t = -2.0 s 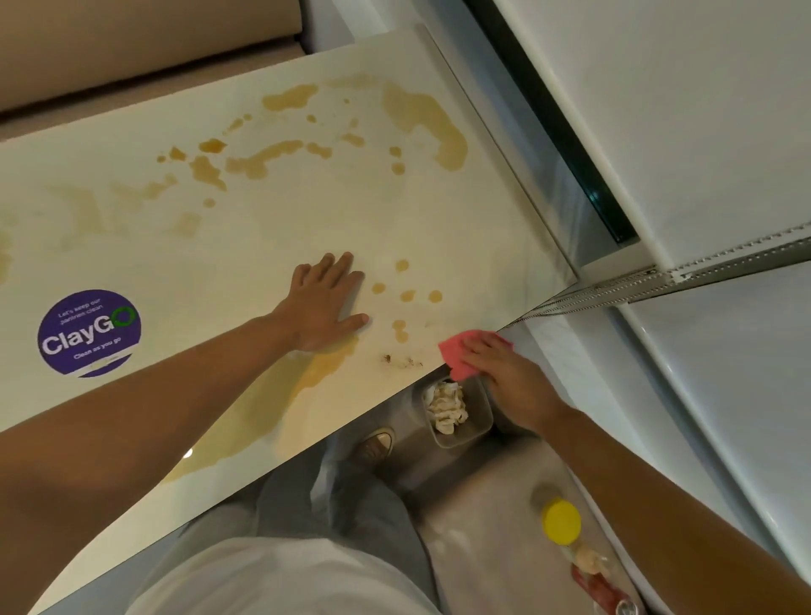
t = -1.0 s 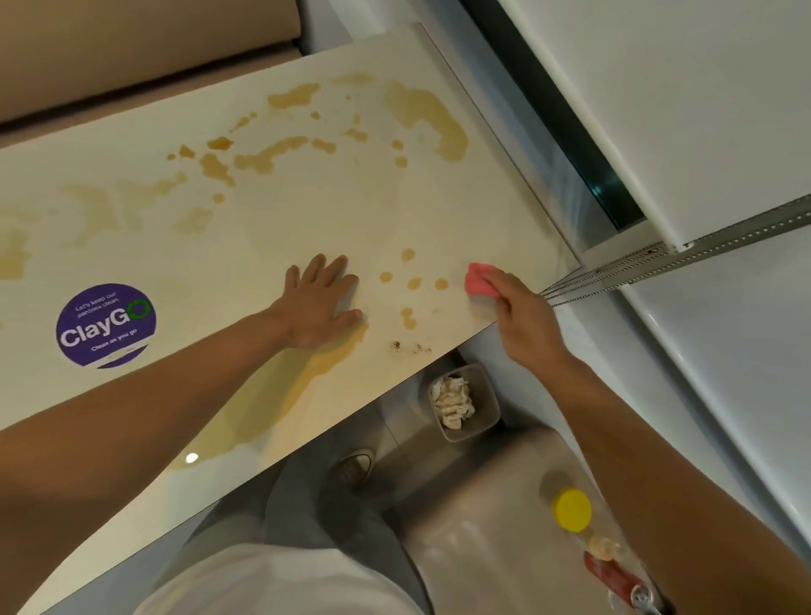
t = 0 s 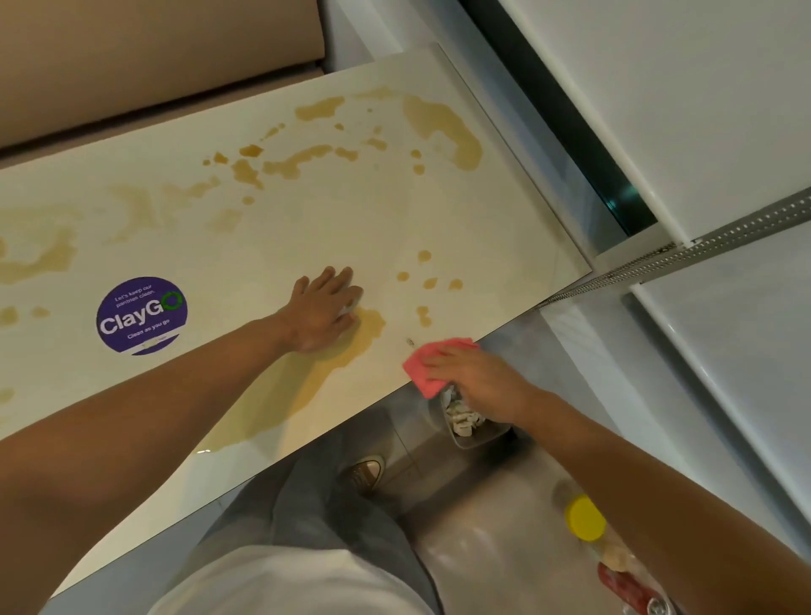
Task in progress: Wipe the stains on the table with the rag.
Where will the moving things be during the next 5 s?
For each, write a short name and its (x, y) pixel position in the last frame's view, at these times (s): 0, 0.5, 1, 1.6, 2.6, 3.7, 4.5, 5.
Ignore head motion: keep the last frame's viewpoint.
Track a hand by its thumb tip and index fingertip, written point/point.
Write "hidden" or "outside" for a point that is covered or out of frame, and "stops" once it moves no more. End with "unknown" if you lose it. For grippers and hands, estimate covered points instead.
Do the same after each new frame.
pink rag: (431, 364) (412, 354) (447, 322) (434, 332) (516, 284) (494, 284) (480, 258) (466, 286)
left hand: (350, 313)/(353, 303) (352, 317)/(356, 299) (354, 314)/(356, 299) (353, 314)/(356, 304) (389, 246)/(383, 227) (395, 251)/(386, 225) (394, 247)/(385, 224) (386, 244)/(383, 214)
right hand: (465, 382)/(423, 374) (420, 370)/(406, 355) (452, 334)/(431, 332) (436, 342)/(420, 347) (527, 267)/(517, 263) (496, 285)/(503, 275) (480, 274)/(473, 240) (452, 301)/(461, 270)

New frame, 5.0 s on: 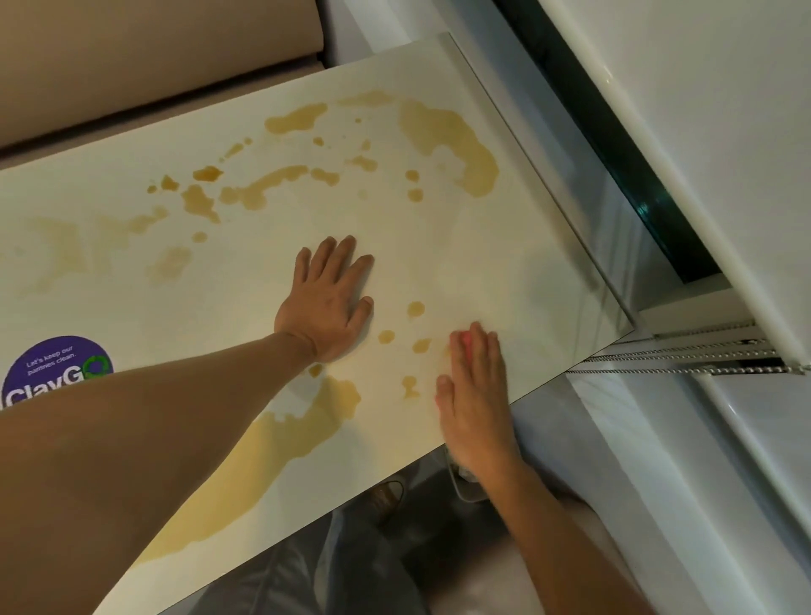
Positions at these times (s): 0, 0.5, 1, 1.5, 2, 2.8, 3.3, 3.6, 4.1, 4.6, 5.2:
pink rag: (466, 353) (507, 260) (482, 313) (460, 363) (444, 373) (460, 332) (418, 368) (477, 271) (433, 339) (411, 364) (402, 365)
left hand: (366, 295)/(366, 255) (366, 295)/(366, 256) (366, 294)/(365, 255) (365, 295)/(365, 255) (366, 295)/(365, 255) (360, 299)/(362, 260) (342, 285)/(343, 250) stops
right hand: (447, 372)/(461, 330) (485, 267)/(501, 240) (461, 323)/(475, 288) (451, 377)/(470, 324) (432, 394)/(441, 350) (448, 355)/(448, 304) (403, 400)/(403, 345) (466, 285)/(472, 246) (421, 368)/(422, 315) (394, 387)/(401, 333) (386, 385)/(396, 335)

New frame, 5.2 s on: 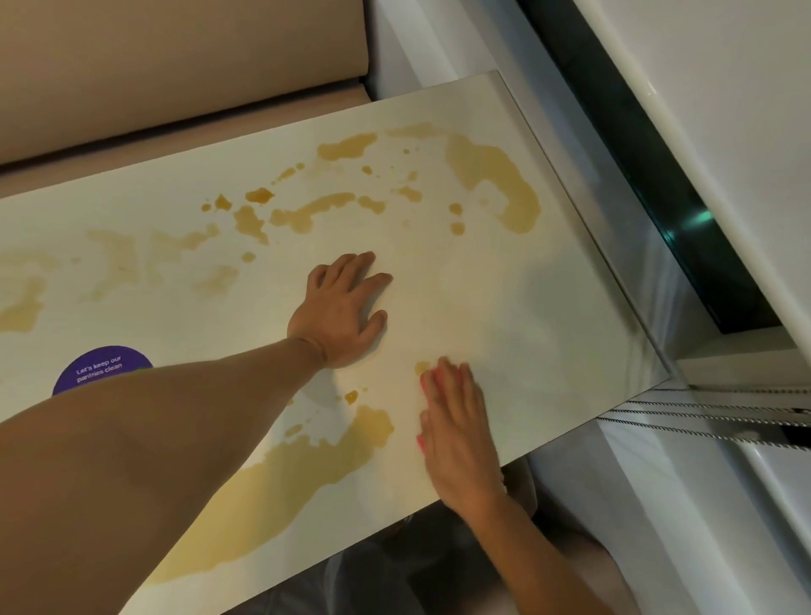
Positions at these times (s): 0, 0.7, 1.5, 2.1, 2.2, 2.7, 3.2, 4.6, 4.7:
pink rag: (437, 398) (419, 407) (444, 360) (464, 359) (461, 376) (455, 277) (446, 279) (416, 214) (419, 248)
left hand: (381, 312)/(384, 278) (376, 307)/(384, 277) (374, 305)/(383, 279) (381, 305)/(372, 268) (385, 294)/(367, 249) (385, 289)/(368, 240) (381, 287)/(366, 241) (376, 281)/(358, 236) (376, 281)/(359, 236)
right hand: (420, 417)/(433, 367) (406, 438)/(403, 380) (435, 387)/(429, 338) (449, 378)/(464, 337) (439, 397)/(463, 354) (446, 294)/(452, 261) (436, 296)/(445, 259) (406, 230)/(410, 192) (411, 265)/(411, 228)

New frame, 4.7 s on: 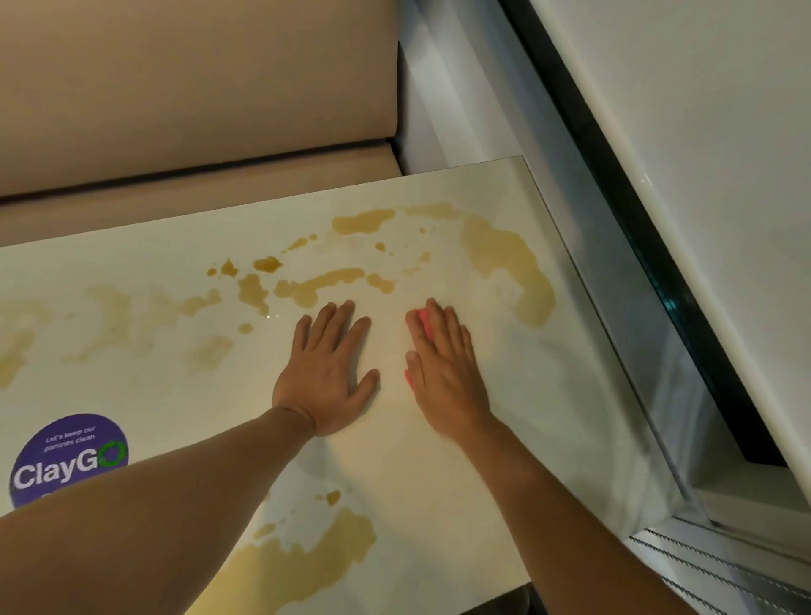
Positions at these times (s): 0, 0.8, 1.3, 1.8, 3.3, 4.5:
pink rag: (424, 336) (449, 345) (428, 336) (411, 311) (494, 385) (508, 353)
left hand: (376, 368)/(363, 316) (374, 367)/(362, 315) (374, 368)/(362, 316) (375, 370)/(361, 318) (426, 373)/(424, 325) (425, 372)/(421, 324)
right hand: (414, 354)/(418, 313) (444, 362)/(436, 322) (420, 355)/(417, 314) (401, 329)/(408, 288) (477, 402)/(491, 359) (498, 359)/(520, 332)

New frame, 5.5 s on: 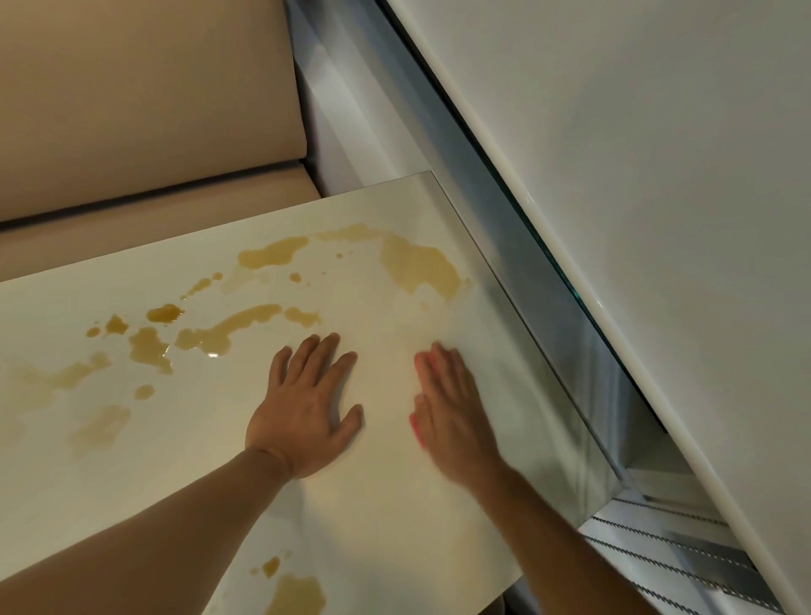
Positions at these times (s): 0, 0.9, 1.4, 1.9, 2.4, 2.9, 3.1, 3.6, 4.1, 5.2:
pink rag: (430, 387) (453, 289) (415, 382) (411, 333) (406, 420) (396, 313) (385, 272) (372, 355) (370, 326) (390, 298)
left hand: (359, 406)/(348, 355) (358, 407)/(348, 356) (359, 405)/(340, 350) (358, 405)/(341, 351) (326, 406)/(308, 348) (315, 405)/(298, 349) (313, 405)/(297, 351) stops
right hand: (420, 402)/(423, 360) (440, 298)/(451, 275) (404, 398)/(409, 354) (402, 345)/(413, 311) (393, 440)/(405, 393) (383, 335)/(393, 294) (370, 282)/(382, 248) (360, 379)/(364, 335) (356, 341)/(366, 303) (379, 315)/(384, 281)

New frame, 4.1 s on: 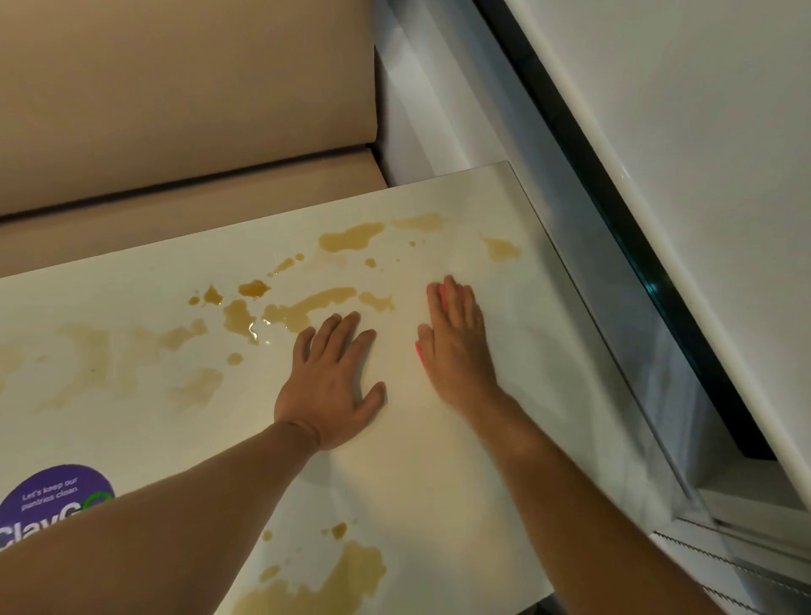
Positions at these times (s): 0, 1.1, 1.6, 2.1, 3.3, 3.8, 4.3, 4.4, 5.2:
pink rag: (440, 316) (459, 289) (451, 287) (447, 268) (508, 289) (449, 380) (407, 325) (406, 370) (377, 355)
left hand: (381, 384)/(368, 332) (380, 383)/(366, 334) (381, 383)/(367, 333) (381, 384)/(368, 333) (381, 384)/(368, 333) (380, 384)/(367, 332) (377, 386)/(357, 331) (364, 384)/(345, 329) (321, 371)/(293, 327)
right hand: (426, 329)/(437, 292) (447, 306)/(454, 272) (435, 302)/(443, 261) (435, 279)/(446, 246) (497, 294)/(507, 265) (439, 398)/(443, 356) (391, 335)/(396, 295) (391, 387)/(390, 343) (358, 380)/(362, 335)

